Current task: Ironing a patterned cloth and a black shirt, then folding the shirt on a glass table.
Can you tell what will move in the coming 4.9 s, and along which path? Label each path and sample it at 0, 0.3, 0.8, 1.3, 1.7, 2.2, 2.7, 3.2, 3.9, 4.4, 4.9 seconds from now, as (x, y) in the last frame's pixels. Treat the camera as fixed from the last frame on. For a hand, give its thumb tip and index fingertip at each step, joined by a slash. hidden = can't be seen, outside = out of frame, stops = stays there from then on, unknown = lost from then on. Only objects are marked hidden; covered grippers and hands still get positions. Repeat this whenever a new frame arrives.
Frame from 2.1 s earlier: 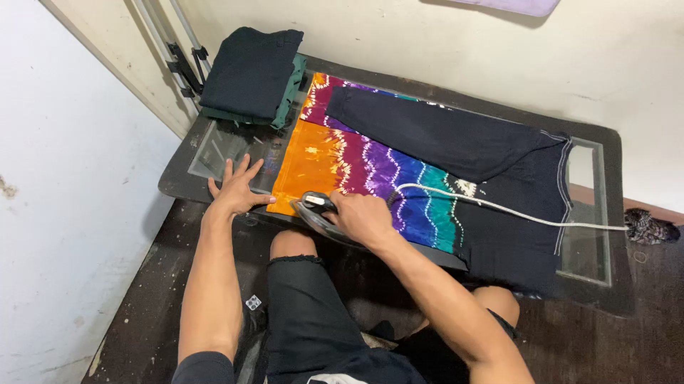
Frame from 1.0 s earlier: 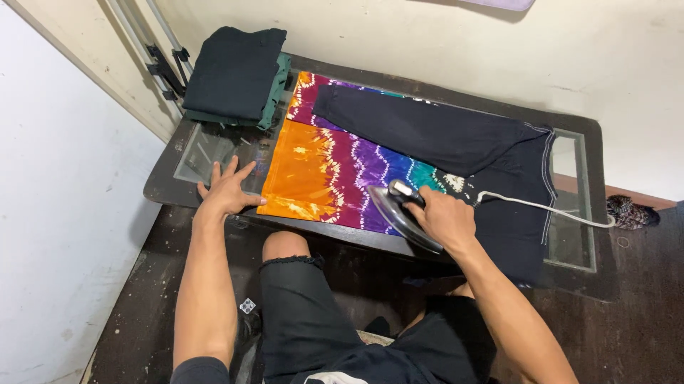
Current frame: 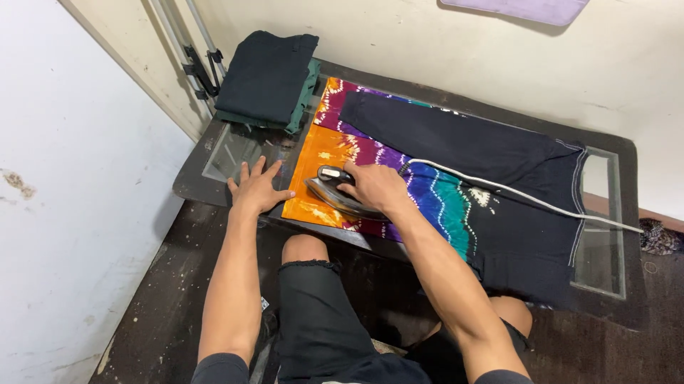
corded clothes iron: (344, 194) (361, 194) (349, 172) (355, 199) (378, 203) (339, 194) (397, 204) (487, 215) (403, 183) (392, 187) (500, 222)
left hand: (295, 193)/(278, 163) (295, 194)/(278, 163) (294, 193)/(277, 162) (295, 195)/(276, 163) (294, 204)/(277, 164) (298, 205)/(277, 165) (345, 194)/(347, 170) (356, 203)/(347, 174) (344, 194)/(331, 168) stops
right hand: (343, 186)/(351, 177) (361, 186)/(370, 178) (345, 164)/(354, 156) (355, 195)/(359, 183) (376, 197)/(388, 189) (337, 189)/(346, 181) (402, 198)/(401, 188) (513, 218)/(517, 203) (408, 179)/(420, 169) (407, 184)/(414, 173) (533, 226)/(533, 208)

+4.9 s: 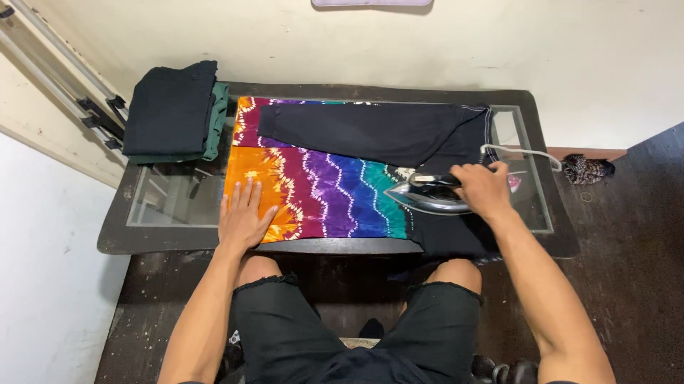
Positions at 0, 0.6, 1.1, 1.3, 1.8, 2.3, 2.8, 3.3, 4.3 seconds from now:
corded clothes iron: (431, 194) (457, 190) (399, 200) (374, 206) (419, 194) (446, 191) (369, 185) (302, 169) (264, 182)
left hand: (276, 207)/(259, 185) (277, 206)/(259, 184) (277, 206)/(258, 184) (277, 206)/(258, 185) (275, 207)/(259, 186) (275, 206)/(258, 185) (273, 206)/(256, 184) (240, 202)/(232, 183) (228, 204)/(230, 189)
right hand: (460, 191)/(455, 174) (482, 182)/(484, 175) (424, 193)/(422, 181) (396, 196)/(395, 185) (443, 192)/(443, 179) (470, 185)/(473, 178) (381, 182)/(392, 172) (304, 160)/(320, 153) (270, 174)/(278, 162)

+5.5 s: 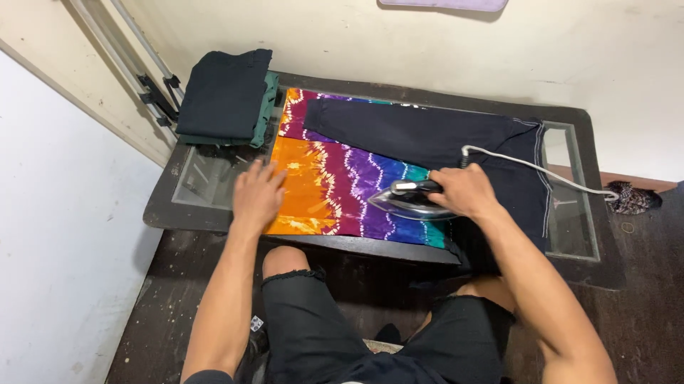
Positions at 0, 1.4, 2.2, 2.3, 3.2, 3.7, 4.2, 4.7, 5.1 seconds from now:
corded clothes iron: (411, 201) (386, 190) (495, 195) (486, 193) (499, 212) (509, 197) (510, 188) (508, 188) (507, 199)
left hand: (284, 191)/(287, 174) (317, 204)/(305, 177) stops
right hand: (429, 196)/(434, 183) (397, 186)/(407, 175) (514, 187)/(523, 183) (506, 187)/(512, 179) (508, 203)/(526, 203) (518, 180)/(533, 179) (524, 168)/(535, 151) (520, 171)/(526, 146) (521, 184)/(526, 158)

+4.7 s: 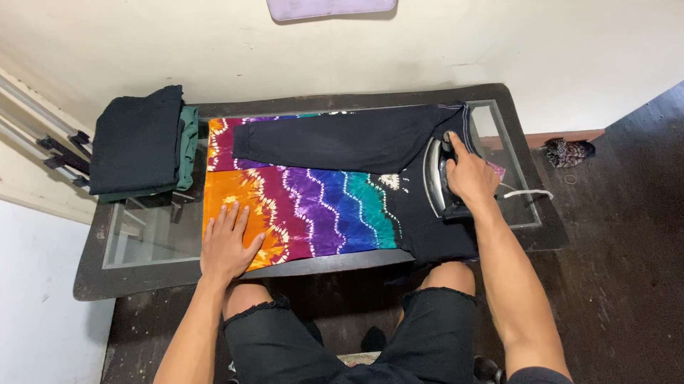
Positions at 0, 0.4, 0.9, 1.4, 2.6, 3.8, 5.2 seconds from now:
corded clothes iron: (445, 178) (445, 189) (450, 177) (456, 168) (549, 151) (546, 153) (553, 141)
left hand: (264, 234)/(248, 208) (264, 234)/(248, 208) (264, 234)/(247, 208) (265, 234)/(248, 208) (262, 234)/(246, 206) (266, 233)/(249, 208) (261, 217)/(241, 200)
right hand: (451, 160)/(452, 135) (454, 173)/(454, 146) (459, 160)/(462, 136) (467, 151)/(473, 126) (555, 162)/(571, 164) (528, 175)/(542, 173) (427, 204)/(441, 184)

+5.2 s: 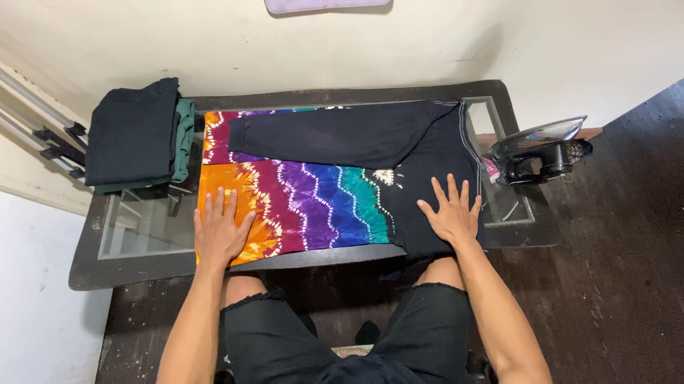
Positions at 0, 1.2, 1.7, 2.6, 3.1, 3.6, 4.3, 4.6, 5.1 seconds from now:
black and rainbow tie-dye shirt: (338, 178) (340, 180) (340, 180) (337, 198) (340, 176) stops
left hand: (254, 211)/(235, 193) (240, 258)/(240, 245) (234, 252)/(234, 246) (199, 279)/(198, 281) (199, 182)/(202, 176) (207, 171)/(209, 169) (236, 225)/(237, 213) (229, 228)/(230, 218) (225, 229)/(219, 230)
right hand: (420, 200)/(434, 180) (476, 231)/(481, 235) (479, 233)/(488, 226) (516, 243)/(516, 237) (487, 142)/(490, 133) (474, 132)/(474, 126) (494, 190)/(490, 184) (479, 189)/(482, 187) (480, 196)/(485, 196)

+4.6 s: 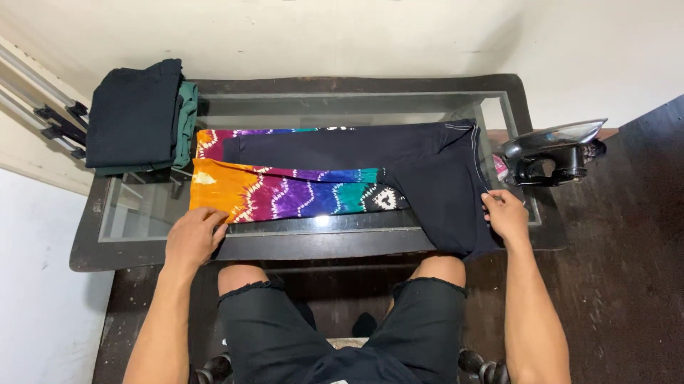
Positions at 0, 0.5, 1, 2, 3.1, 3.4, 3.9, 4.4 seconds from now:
black and rainbow tie-dye shirt: (340, 174) (339, 173) (340, 196) (341, 196) (342, 198) (341, 197) (346, 202) (342, 196)
left hand: (226, 226)/(227, 215) (222, 226)/(215, 226) (227, 247)/(218, 245) (242, 201)/(242, 188) (402, 228)/(396, 220) (420, 233)/(416, 226) (369, 134)/(388, 122) (232, 224)/(239, 211)
right hand: (483, 196)/(487, 194) (484, 203)/(489, 202) (492, 226)/(498, 245) (517, 171)/(519, 176) (468, 215)/(465, 210) (479, 212)/(477, 206) (470, 213)/(470, 203) (465, 216)/(467, 209)

